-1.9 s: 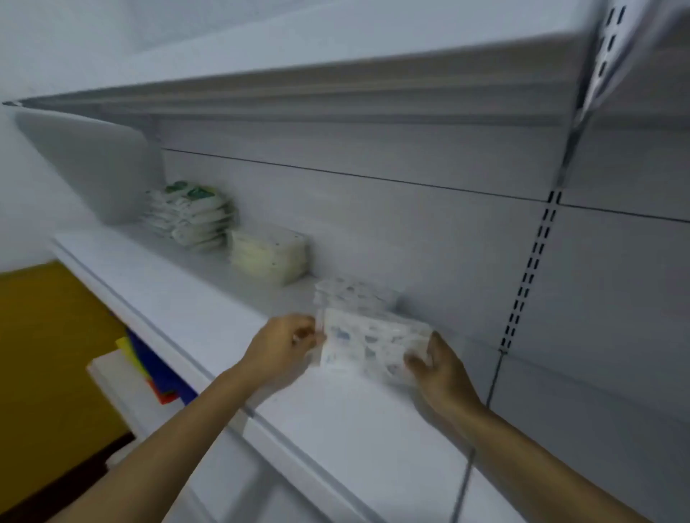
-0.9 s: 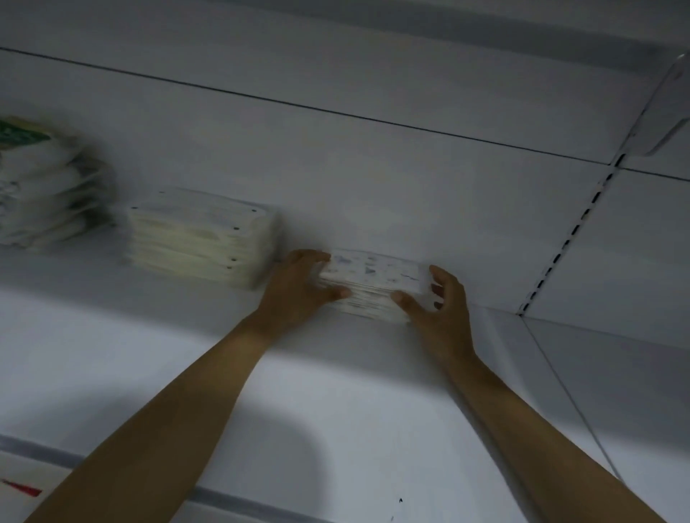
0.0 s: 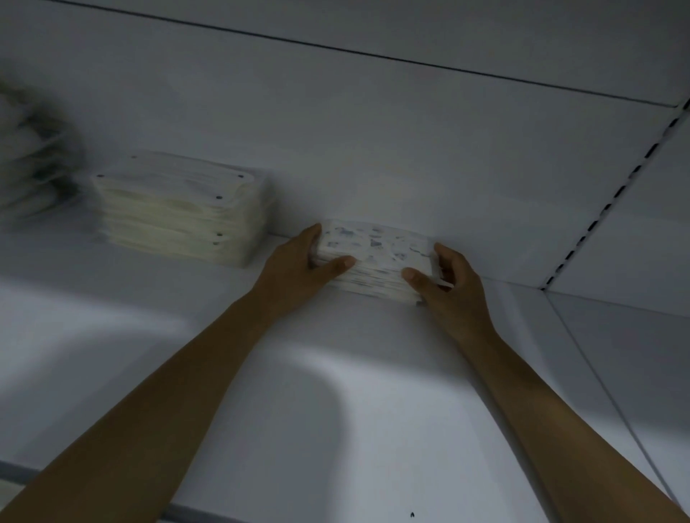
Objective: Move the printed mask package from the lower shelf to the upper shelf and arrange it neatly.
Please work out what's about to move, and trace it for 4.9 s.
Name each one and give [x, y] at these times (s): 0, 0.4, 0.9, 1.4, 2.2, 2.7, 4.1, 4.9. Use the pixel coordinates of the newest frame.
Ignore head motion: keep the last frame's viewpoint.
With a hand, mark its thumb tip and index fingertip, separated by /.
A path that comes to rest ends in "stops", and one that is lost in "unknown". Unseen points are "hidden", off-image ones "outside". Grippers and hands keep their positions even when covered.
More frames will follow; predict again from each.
left hand: [352, 259]/[321, 225] [381, 258]/[354, 215] outside outside outside outside outside outside
right hand: [406, 272]/[429, 245] [423, 265]/[461, 238] outside unknown

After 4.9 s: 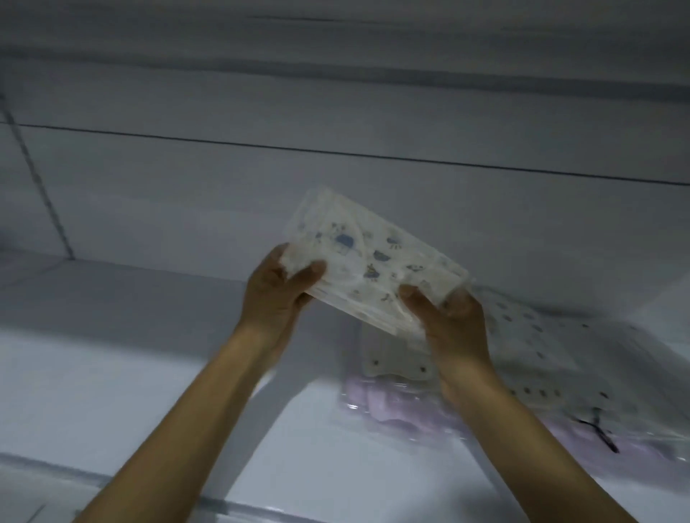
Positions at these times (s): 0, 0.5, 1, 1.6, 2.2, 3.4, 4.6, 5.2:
bunch of printed mask packets: [374, 264] [227, 323] [227, 321] [232, 319] [62, 324] outside outside outside
left hand: [327, 270]/[318, 247] [197, 328]/[185, 304] [190, 325]/[181, 301] [191, 328]/[183, 314] [47, 321]/[84, 307] outside outside outside
right hand: [400, 284]/[415, 283] [247, 317]/[280, 288] [263, 313]/[273, 309] [273, 317]/[277, 304] [140, 345]/[132, 339] outside outside outside

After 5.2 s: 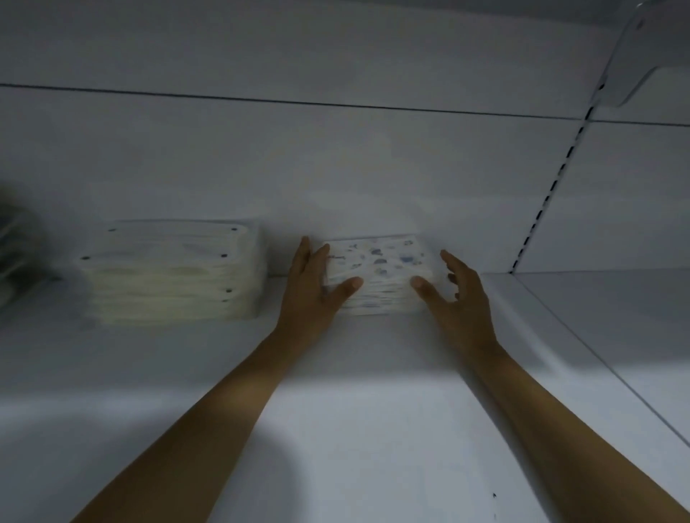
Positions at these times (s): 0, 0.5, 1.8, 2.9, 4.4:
left hand: [358, 280]/[326, 245] [358, 272]/[318, 240] outside outside outside
right hand: [417, 275]/[440, 251] [411, 285]/[434, 257] outside outside outside

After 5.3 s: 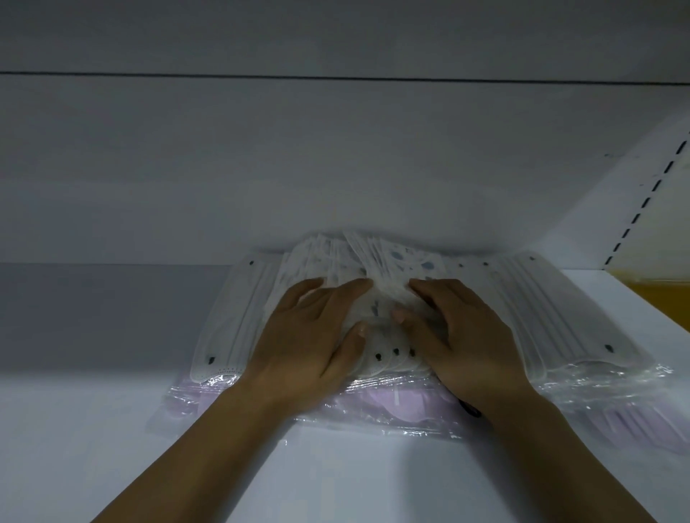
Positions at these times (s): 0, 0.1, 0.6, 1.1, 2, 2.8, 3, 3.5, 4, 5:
bunch of printed mask packets: [397, 272] [400, 267] [413, 274] [400, 261] [356, 299] [15, 307] [21, 327] [37, 299] [59, 306] outside
left hand: [357, 319]/[362, 281] [367, 327]/[369, 277] [350, 306]/[342, 305] [346, 303]/[345, 308] [368, 326]/[371, 279] outside outside outside outside outside
right hand: [404, 312]/[406, 284] [397, 311]/[407, 282] [384, 324]/[402, 294] [423, 277]/[434, 286] [356, 274]/[362, 254] [30, 319]/[61, 291] [29, 342]/[81, 303] [55, 315]/[106, 287] [89, 322]/[130, 285] outside

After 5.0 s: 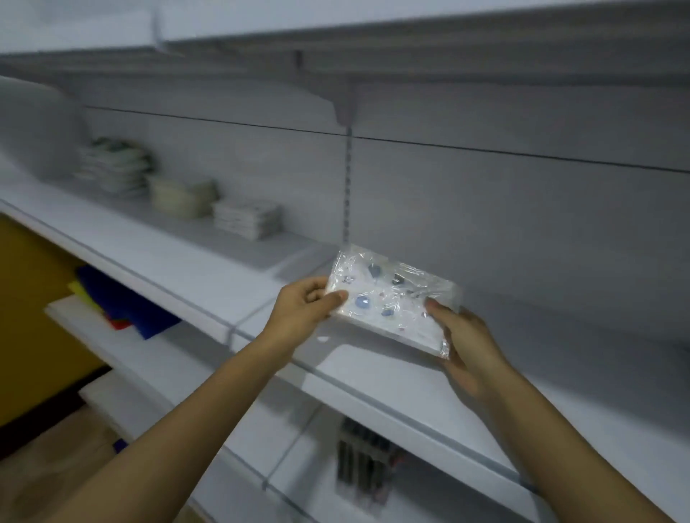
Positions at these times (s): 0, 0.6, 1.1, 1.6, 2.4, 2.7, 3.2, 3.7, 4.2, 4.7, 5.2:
bunch of printed mask packets: [391, 300] [202, 255] [225, 196] [260, 206] [255, 205] stops
left hand: [328, 293]/[330, 287] [141, 247]/[133, 247] [184, 186]/[172, 186] [225, 193]/[233, 197] [218, 206]/[229, 193] [211, 195]/[209, 172] [264, 265]/[291, 233] [447, 467]/[495, 406] [679, 442]/outside outside outside
right hand: [408, 303]/[402, 299] [227, 260]/[236, 255] [241, 197]/[237, 192] [268, 207]/[269, 206] [247, 216]/[272, 206] [241, 217]/[273, 208] [284, 293]/[329, 284] outside outside outside outside

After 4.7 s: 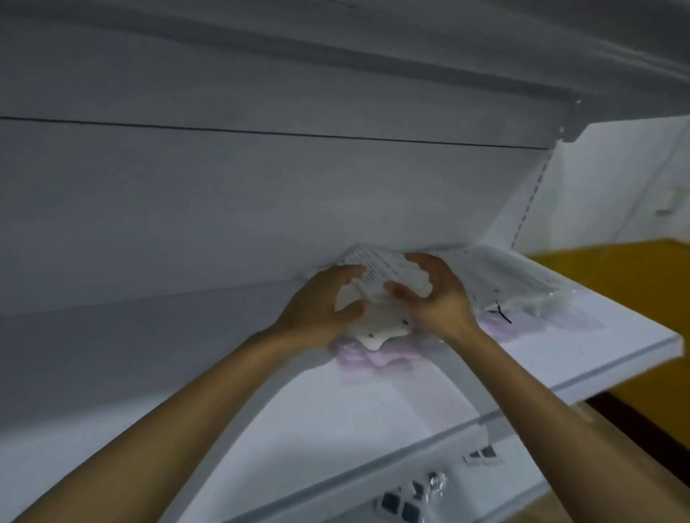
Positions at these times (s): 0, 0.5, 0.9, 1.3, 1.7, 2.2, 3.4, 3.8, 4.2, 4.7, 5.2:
bunch of printed mask packets: [377, 272] [386, 270] [408, 259] [385, 251] [319, 249] [184, 293] [180, 312] [177, 319] [60, 332] hidden hidden
left hand: [366, 304]/[365, 265] [387, 292]/[370, 263] [393, 274]/[389, 284] [380, 254]/[381, 256] [321, 246]/[319, 245] [117, 305]/[87, 279] [134, 332]/[127, 318] [132, 346]/[86, 333] outside unknown
right hand: [387, 283]/[403, 256] [397, 276]/[393, 259] [419, 261]/[410, 248] [391, 292]/[384, 265] [334, 243]/[335, 220] [213, 303]/[223, 280] [218, 313]/[231, 292] [218, 316]/[249, 299] [140, 324]/[133, 323] unknown

